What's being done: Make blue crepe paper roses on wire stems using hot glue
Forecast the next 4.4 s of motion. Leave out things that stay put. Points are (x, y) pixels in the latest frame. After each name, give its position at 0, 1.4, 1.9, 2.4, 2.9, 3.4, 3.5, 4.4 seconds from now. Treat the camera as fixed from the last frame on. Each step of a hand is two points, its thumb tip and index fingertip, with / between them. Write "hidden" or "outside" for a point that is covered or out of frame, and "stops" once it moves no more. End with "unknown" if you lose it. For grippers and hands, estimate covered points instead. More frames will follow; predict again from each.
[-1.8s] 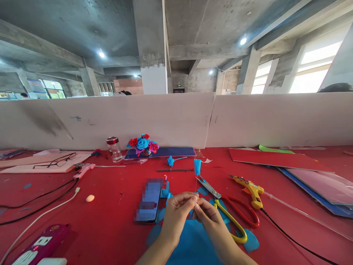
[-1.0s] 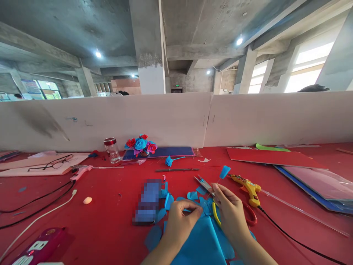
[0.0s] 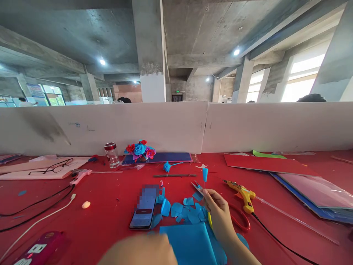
blue crepe paper rosebud on wire stem: (205, 174) (202, 202) (199, 223) (181, 217) (197, 176) (193, 174) (193, 175) (187, 190)
right hand: (204, 191)/(201, 193) (193, 205)/(189, 210) (193, 213)/(188, 217) (187, 216)/(187, 218) (198, 196)/(196, 197) (199, 192)/(198, 196) (199, 192)/(197, 197) (189, 215)/(192, 215)

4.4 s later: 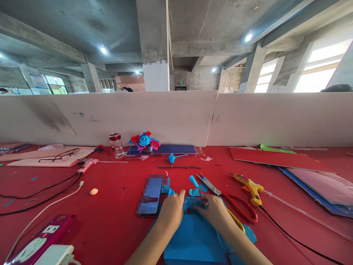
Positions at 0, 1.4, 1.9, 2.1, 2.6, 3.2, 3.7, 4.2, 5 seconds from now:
blue crepe paper rosebud on wire stem: (194, 181) (224, 170) (208, 168) (205, 169) (195, 173) (188, 175) (185, 169) (186, 167) (177, 161)
left hand: (180, 200)/(185, 192) (188, 191)/(184, 176) (194, 218)/(191, 211) (195, 221)/(191, 207) (196, 194)/(199, 191) (197, 193)/(199, 195) (193, 191)/(194, 191) (192, 190)/(194, 189) (184, 186)/(184, 181)
right hand: (196, 205)/(199, 206) (204, 186)/(203, 190) (203, 187)/(204, 194) (201, 188)/(201, 194) (198, 192)/(194, 194) (192, 198)/(192, 203) (190, 202)/(189, 208) (191, 200)/(189, 201) (196, 198)/(198, 212)

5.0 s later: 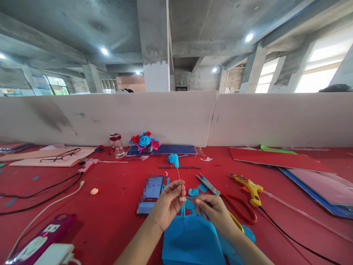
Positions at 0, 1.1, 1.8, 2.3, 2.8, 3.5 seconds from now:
blue crepe paper rosebud on wire stem: (175, 161) (191, 171) (190, 169) (196, 173) (194, 202) (193, 193)
yellow hot glue gun: (252, 186) (252, 186) (250, 187) (246, 161) (246, 179) (245, 195)
left hand: (182, 186)/(183, 181) (196, 200)/(197, 200) (191, 191)/(192, 193) (189, 188)/(192, 192) (194, 194)/(198, 199) (189, 196)/(194, 195)

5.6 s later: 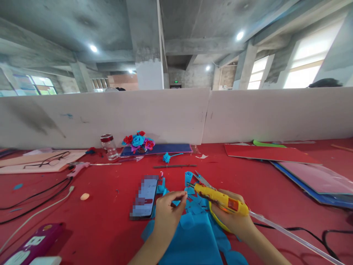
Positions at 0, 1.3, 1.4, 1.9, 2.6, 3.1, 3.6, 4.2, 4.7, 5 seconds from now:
blue crepe paper rosebud on wire stem: (188, 178) (183, 175) (182, 174) (186, 177) (185, 176) (181, 173) (182, 174) (180, 173) (180, 174) (182, 175)
yellow hot glue gun: (223, 200) (222, 200) (224, 199) (225, 199) (221, 199) (242, 176) (253, 185) stops
left hand: (185, 195)/(187, 193) (182, 191)/(185, 191) (182, 191)/(185, 191) (184, 193)/(187, 194) (185, 193)/(187, 193) (182, 190)/(184, 190) (182, 192)/(184, 191) (180, 190)/(183, 189) (185, 191)/(186, 193) (185, 193)/(187, 194)
right hand: (212, 202)/(212, 205) (212, 202)/(211, 202) (212, 201)/(212, 203) (212, 201)/(211, 202) (211, 203)/(210, 203) (235, 185)/(241, 187) (253, 191)/(254, 194) (194, 205)/(191, 209) (193, 176)/(192, 180) (192, 178)/(193, 187)

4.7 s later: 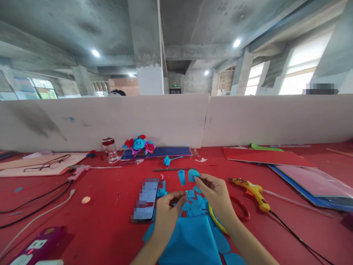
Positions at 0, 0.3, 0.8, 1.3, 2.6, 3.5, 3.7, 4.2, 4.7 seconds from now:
blue crepe paper rosebud on wire stem: (181, 177) (183, 179) (184, 179) (186, 180) (189, 182) (196, 189) stops
blue crepe paper petal: (193, 175) (190, 177) (192, 179) (190, 180) (192, 183) (198, 188) stops
right hand: (194, 179)/(193, 183) (193, 181)/(194, 189) (196, 182)/(196, 189) (193, 184)/(195, 192) (203, 189)/(195, 184) (202, 195)/(198, 196) (202, 196)/(198, 197) (201, 199)/(197, 199) (201, 196)/(201, 197)

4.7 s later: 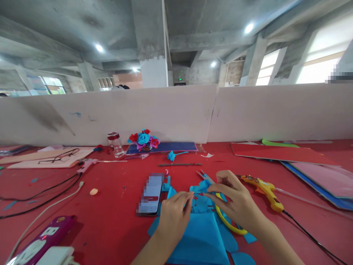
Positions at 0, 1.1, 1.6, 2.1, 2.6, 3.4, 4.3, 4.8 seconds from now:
blue crepe paper rosebud on wire stem: (203, 186) (203, 186) (202, 187) (189, 176) (183, 171) (180, 175) stops
blue crepe paper petal: (205, 186) (204, 186) (204, 186) (190, 176) (183, 170) (180, 175) stops
left hand: (192, 197)/(197, 194) (192, 198)/(196, 195) (192, 197)/(196, 195) (197, 194)/(199, 194) (195, 191)/(196, 194) (179, 182)/(180, 184) stops
right hand: (208, 193)/(208, 194) (208, 191)/(208, 193) (211, 192)/(219, 185) (210, 190)/(210, 182) (190, 202)/(192, 221) (195, 201)/(196, 213) (195, 201)/(194, 210) (196, 203)/(192, 208)

